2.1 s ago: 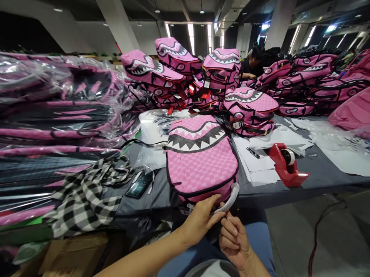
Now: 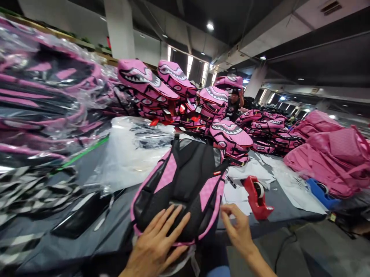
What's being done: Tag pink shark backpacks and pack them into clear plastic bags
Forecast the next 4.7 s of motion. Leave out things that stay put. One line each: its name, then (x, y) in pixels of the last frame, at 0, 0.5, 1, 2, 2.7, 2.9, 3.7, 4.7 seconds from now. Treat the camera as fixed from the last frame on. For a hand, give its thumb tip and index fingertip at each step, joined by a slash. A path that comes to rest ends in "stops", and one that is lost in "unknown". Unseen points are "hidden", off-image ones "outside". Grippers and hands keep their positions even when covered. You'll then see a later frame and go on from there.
translucent white paper sheet: hidden hidden (230, 199) (220, 255) (225, 243) (220, 249) (190, 255) (240, 182)
shiny red hang tag: hidden hidden hidden hidden (183, 254) (184, 258) (173, 269) (205, 265)
black barcode hang tag: hidden hidden hidden (177, 258) hidden hidden (194, 269) hidden
right hand: (225, 213)/(222, 212) (254, 172)/(254, 177) (230, 191)/(232, 194) (222, 243)/(219, 242) (218, 223)/(227, 231) (207, 237)/(219, 237) (181, 243)/(183, 239) (251, 168)/(253, 166)

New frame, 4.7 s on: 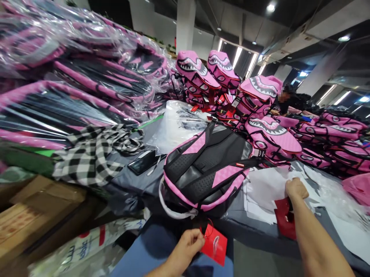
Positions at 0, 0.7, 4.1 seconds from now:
left hand: (209, 238)/(197, 249) (197, 230)/(209, 230) (206, 232)/(209, 230)
right hand: (287, 176)/(291, 175) (219, 231)/(216, 239) (213, 225)/(210, 229)

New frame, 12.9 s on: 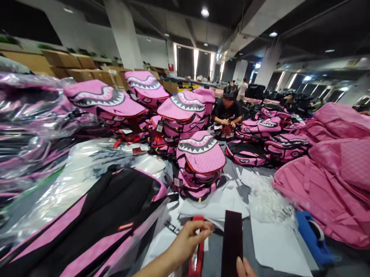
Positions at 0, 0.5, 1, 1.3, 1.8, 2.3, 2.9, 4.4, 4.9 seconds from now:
shiny red hang tag: hidden (187, 237) (185, 230) (194, 222) (193, 223) (191, 225) (207, 232) outside outside
black barcode hang tag: (193, 265) (152, 266) (148, 261) (148, 264) (148, 271) outside outside hidden hidden
left hand: (212, 233)/(210, 239) (182, 214)/(185, 223) (172, 213)/(176, 220) (174, 236)/(182, 237) (171, 224)/(175, 232) (178, 224)/(181, 232) (200, 231)/(200, 240) outside outside

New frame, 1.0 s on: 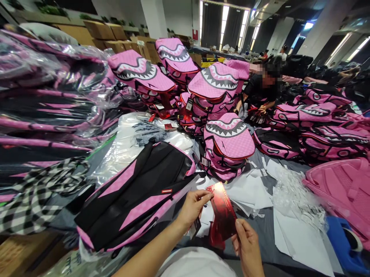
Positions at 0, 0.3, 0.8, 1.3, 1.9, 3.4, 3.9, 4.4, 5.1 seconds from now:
shiny red hang tag: (223, 210) (230, 205) (228, 205) (228, 207) (242, 215) outside outside outside outside
black barcode hang tag: (195, 228) (195, 231) (196, 236) (197, 243) (218, 253) hidden hidden hidden outside
left hand: (213, 193)/(213, 198) (218, 215)/(223, 217) (214, 204)/(215, 210) (221, 206)/(220, 211) (242, 217)/(237, 223) outside outside outside outside
right hand: (237, 221)/(231, 227) (243, 216)/(235, 218) (240, 217)/(232, 219) (240, 218)/(233, 222) (255, 234)/(243, 236) outside unknown

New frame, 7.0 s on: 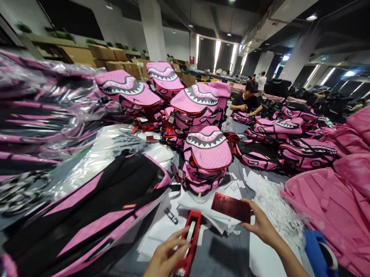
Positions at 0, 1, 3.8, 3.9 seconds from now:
shiny red hang tag: (231, 208) (166, 255) outside outside
left hand: (187, 245)/(188, 252) (129, 272)/(146, 265) outside outside
right hand: (244, 222)/(240, 202) (190, 256)/(197, 243) unknown

